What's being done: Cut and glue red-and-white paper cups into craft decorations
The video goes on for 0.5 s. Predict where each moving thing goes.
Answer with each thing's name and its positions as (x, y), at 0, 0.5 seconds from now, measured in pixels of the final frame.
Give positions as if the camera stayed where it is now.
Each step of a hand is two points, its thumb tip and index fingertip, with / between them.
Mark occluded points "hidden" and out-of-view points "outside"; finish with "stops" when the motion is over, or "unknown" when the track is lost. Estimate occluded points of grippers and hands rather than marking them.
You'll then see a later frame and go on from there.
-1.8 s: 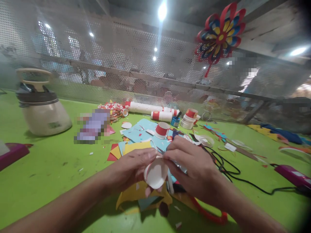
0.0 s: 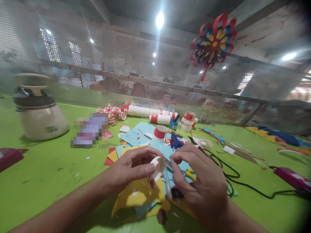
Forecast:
white round paper cup base: (157, 168) (156, 161)
left hand: (158, 167)/(164, 161) (159, 177)/(163, 153)
right hand: (176, 161)/(173, 165) (173, 150)/(169, 148)

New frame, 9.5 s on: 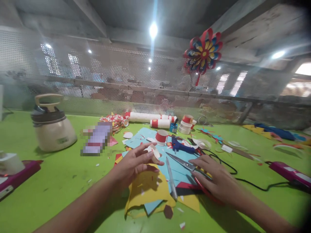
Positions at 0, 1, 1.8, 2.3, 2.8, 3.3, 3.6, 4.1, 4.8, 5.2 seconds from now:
white round paper cup base: (153, 153) (152, 155) (154, 162) (159, 163) (159, 163) (158, 161) (156, 158) (149, 156) (137, 146) (114, 151)
left hand: (155, 153)/(158, 145) (147, 148)/(157, 149) (149, 154)/(164, 153) (153, 157)/(167, 154) (154, 160)/(168, 155) (153, 157)/(165, 154) (153, 154)/(157, 152) (154, 160)/(152, 145) (140, 149)/(138, 145) (115, 152)/(112, 153)
right hand: (193, 170)/(188, 163) (169, 153)/(166, 155) (161, 157)/(162, 168) (165, 155)/(161, 161) (165, 153)/(162, 162) (162, 153)/(160, 161) (161, 153)/(160, 161) (160, 162)/(155, 160) (158, 167)/(153, 168) (158, 169)/(152, 171)

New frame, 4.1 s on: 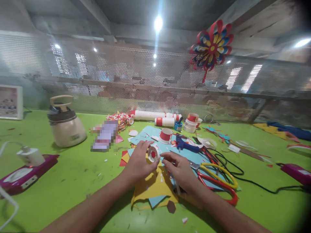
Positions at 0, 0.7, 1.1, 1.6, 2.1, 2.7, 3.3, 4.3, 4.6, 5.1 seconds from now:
white round paper cup base: (153, 154) (142, 144) (121, 149) (122, 146) (121, 147) stops
left hand: (158, 158)/(156, 144) (145, 147)/(143, 144) (122, 149)/(119, 150) (123, 148)/(121, 148) (135, 147)/(135, 148) (145, 146)/(142, 144) (153, 157)/(153, 156) (156, 165)/(154, 163) (156, 165)/(154, 163) (160, 161)/(161, 161)
right hand: (164, 161)/(160, 158) (162, 165)/(157, 166) (162, 167)/(156, 168) (163, 167)/(157, 169) (163, 168)/(156, 170) (163, 157)/(164, 158) (173, 159)/(174, 158) (170, 170)/(166, 158) (174, 169)/(167, 157) (171, 167)/(167, 157)

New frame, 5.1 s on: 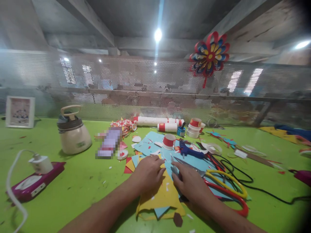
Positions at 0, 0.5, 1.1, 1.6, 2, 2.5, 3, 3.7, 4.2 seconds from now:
short cut red-and-white paper cup: (169, 142) (169, 142) (169, 142) (169, 142) (169, 142) (169, 142) (168, 142) (174, 138) (173, 138)
left hand: (164, 168)/(164, 167) (164, 169)/(164, 173) (164, 167)/(167, 171) (158, 152)/(156, 160) (152, 144)/(153, 154) (149, 142)/(151, 153) (149, 144)/(151, 154) (154, 146)/(154, 157) (144, 139)/(148, 144)
right hand: (175, 174)/(171, 164) (176, 168)/(173, 162) (188, 143)/(188, 140) (186, 142)/(186, 139) (192, 150)/(192, 146) (187, 141)/(187, 137) (172, 141)/(171, 137) (178, 140)/(176, 137) (179, 138)/(177, 136)

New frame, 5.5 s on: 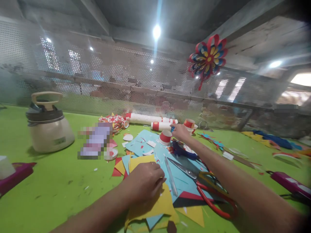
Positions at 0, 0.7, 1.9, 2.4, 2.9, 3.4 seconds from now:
short stack of paper cups: (161, 126) hidden (168, 150) (161, 146) (160, 121) (162, 128)
whole red-and-white paper cup: hidden hidden (149, 147) (146, 145) (139, 136) (148, 146)
left hand: (164, 178)/(159, 185) (165, 183)/(159, 186) (154, 147)/(149, 137) (150, 141)/(146, 134) (133, 129)/(136, 131) (144, 137)/(144, 140)

